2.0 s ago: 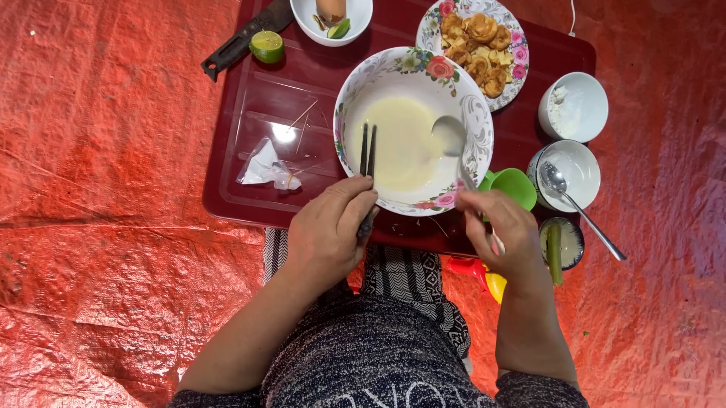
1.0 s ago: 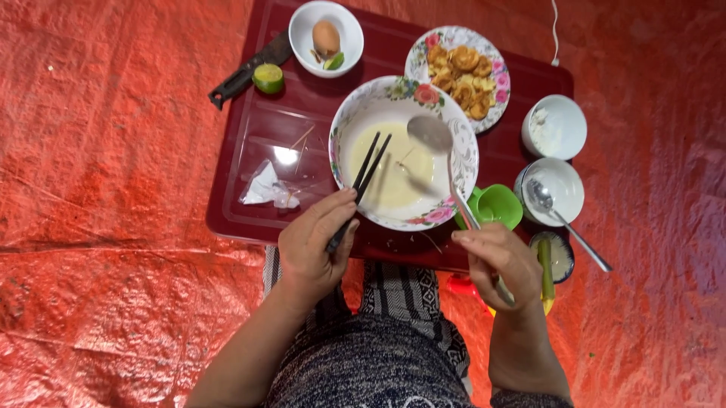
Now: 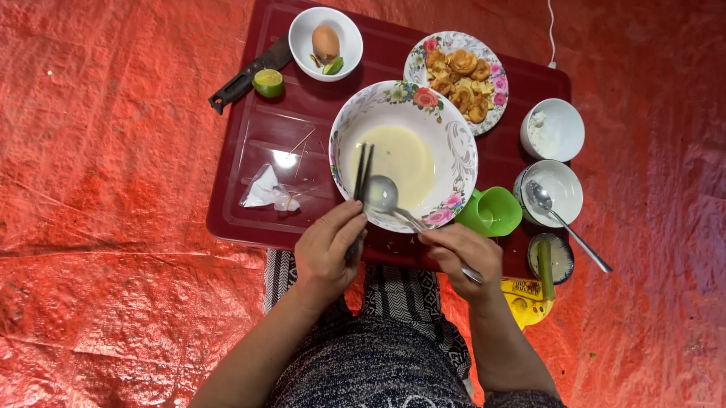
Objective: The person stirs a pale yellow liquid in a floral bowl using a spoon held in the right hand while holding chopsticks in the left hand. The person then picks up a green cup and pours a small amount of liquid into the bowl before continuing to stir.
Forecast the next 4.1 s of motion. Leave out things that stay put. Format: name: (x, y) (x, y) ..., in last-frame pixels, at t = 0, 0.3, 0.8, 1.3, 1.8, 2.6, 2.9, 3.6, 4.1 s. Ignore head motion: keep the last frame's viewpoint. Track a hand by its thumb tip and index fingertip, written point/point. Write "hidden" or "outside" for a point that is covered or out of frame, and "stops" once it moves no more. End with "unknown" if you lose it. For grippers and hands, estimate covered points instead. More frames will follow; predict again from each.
round metal ladle spoon: (412, 222) (403, 181) (447, 206) (398, 184) (396, 158) (410, 142) (420, 147) (409, 168) (448, 170)
pair of black chopsticks: (358, 196) (353, 190) (373, 202) (357, 189) (366, 166) (361, 170) (360, 173) (365, 158) (354, 163)
left hand: (364, 228)/(365, 216) (357, 228)/(361, 217) (371, 237)/(373, 226) (358, 217)/(357, 207) (368, 194)/(367, 184) (360, 197)/(358, 187) (359, 197)/(359, 188) (376, 187)/(376, 171) (366, 191)/(365, 179)
right hand: (432, 249)/(422, 231) (416, 209)/(408, 200) (477, 230)/(463, 214) (425, 205)/(408, 196) (409, 181)/(403, 169) (421, 164)/(416, 152) (432, 162)/(425, 155) (429, 186)/(420, 180) (464, 180)/(455, 168)

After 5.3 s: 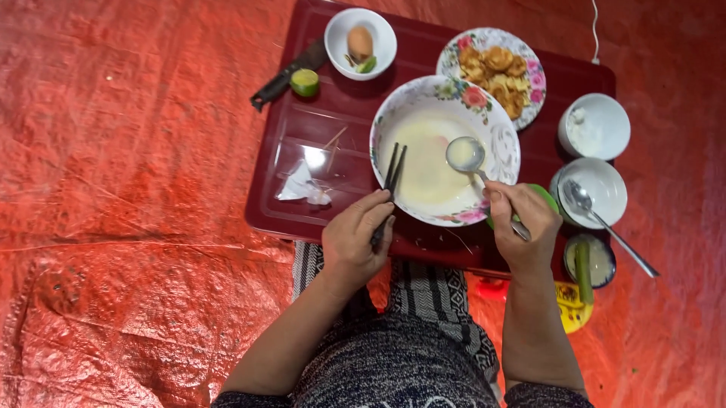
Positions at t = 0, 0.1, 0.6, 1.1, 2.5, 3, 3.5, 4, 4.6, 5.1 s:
round metal ladle spoon: (485, 180) (484, 202) (461, 198) (443, 150) (433, 148) (452, 144) (474, 199) (474, 153) (493, 203) (466, 144)
pair of black chopsticks: (388, 190) (386, 199) (380, 198) (367, 194) (369, 197) (373, 197) (373, 198) (377, 199) (377, 196) (373, 195)
left hand: (391, 216)/(392, 207) (388, 224)/(390, 215) (376, 225)/(378, 213) (361, 223)/(362, 213) (360, 229)/(361, 219) stops
right hand: (496, 188)/(483, 182) (498, 209)/(487, 203) (478, 218)/(472, 205) (454, 168)/(456, 156) (459, 151)/(449, 145) (469, 150)/(459, 144) (499, 194)/(489, 188) (493, 161)/(483, 154) (518, 205)/(507, 198) (487, 150)/(477, 143)

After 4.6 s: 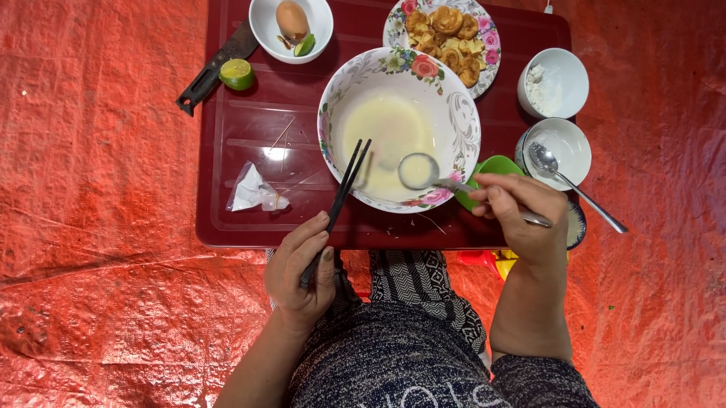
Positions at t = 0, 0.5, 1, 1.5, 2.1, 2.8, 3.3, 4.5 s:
round metal ladle spoon: (463, 188) (426, 129) (446, 191) (438, 136) (446, 191) (407, 137) (453, 188) (458, 153)
left hand: (330, 246)/(328, 236) (325, 249)/(325, 237) (325, 261)/(325, 246) (329, 264)/(331, 250) (327, 267)/(324, 252) (334, 273)/(334, 259) stops
right hand: (489, 188)/(477, 180) (449, 133)/(438, 126) (473, 195)/(457, 187) (459, 147)/(448, 137) (473, 190)/(454, 179) (438, 142)/(420, 129) (472, 186)/(456, 176) (478, 155)/(465, 147)

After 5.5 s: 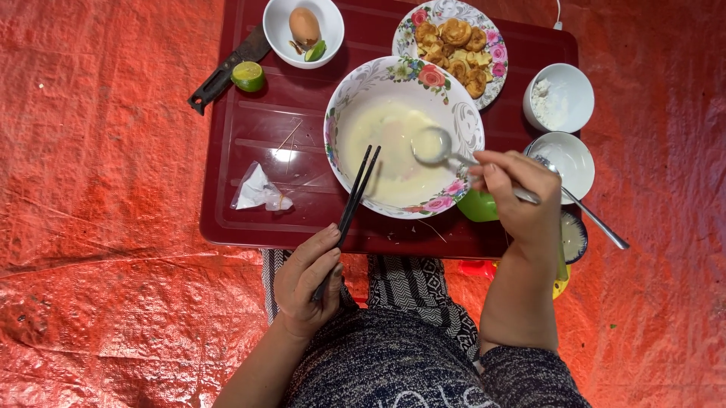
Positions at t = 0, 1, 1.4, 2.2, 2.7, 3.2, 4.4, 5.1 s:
round metal ladle spoon: (467, 162) (473, 175) (510, 145) (451, 166) (411, 173) (459, 154) (423, 141) (462, 151)
right hand: (489, 165)/(474, 158) (493, 186)/(481, 172) (553, 193)/(537, 184) (455, 184)/(453, 167) (426, 187)/(416, 177) (473, 163)/(460, 157) (434, 164)/(418, 157) (462, 183)/(451, 168)

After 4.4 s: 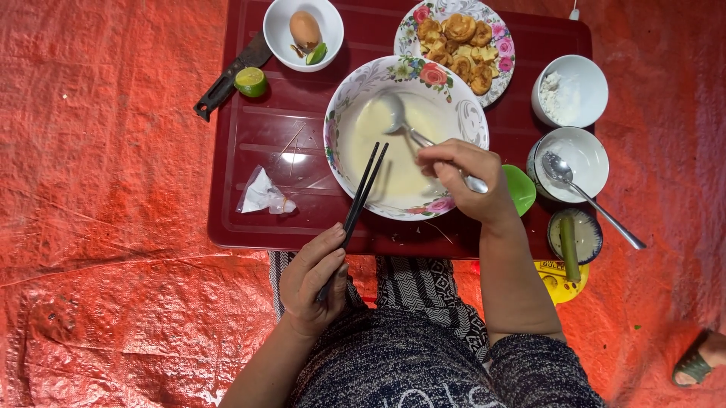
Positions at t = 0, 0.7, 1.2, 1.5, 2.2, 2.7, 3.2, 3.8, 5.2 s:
round metal ladle spoon: (422, 141) (462, 149) (398, 162) (424, 201) (475, 188) (443, 178) (502, 143) (565, 109) (456, 158)
left hand: (345, 265)/(345, 251) (344, 263)/(345, 250) (333, 271)/(333, 259) (331, 270)/(329, 257) (343, 260)/(344, 246) (337, 262)/(336, 250) (348, 259)/(349, 246) (351, 262)/(350, 249) (341, 255)/(342, 242)
right hand: (434, 164)/(418, 157) (464, 182)/(452, 167) (418, 201)/(398, 166) (470, 231)/(432, 210) (494, 203)/(483, 185) (494, 173)/(471, 164) (562, 164)/(538, 148) (699, 233)/(667, 186) (478, 168)/(474, 150)

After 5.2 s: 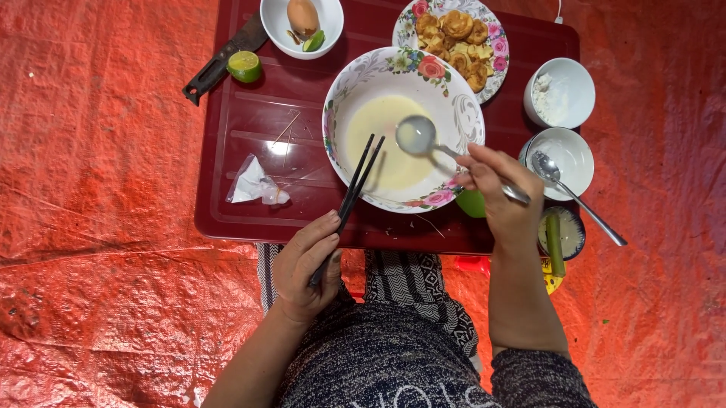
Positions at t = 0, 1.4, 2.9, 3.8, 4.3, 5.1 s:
round metal ladle spoon: (454, 155) (409, 189) (459, 178) (458, 172) (432, 154) (423, 136)
pair of black chopsticks: (348, 204) (340, 206) (339, 207) (338, 209) stops
left hand: (339, 250)/(340, 236) (330, 254)/(331, 240) (330, 254)/(331, 240) (329, 256)/(330, 242) stops
right hand: (475, 166)/(471, 148) (432, 199)/(415, 188) (480, 182)/(463, 170) (475, 174)/(460, 167) (448, 166)/(436, 160) (441, 144)/(429, 140)

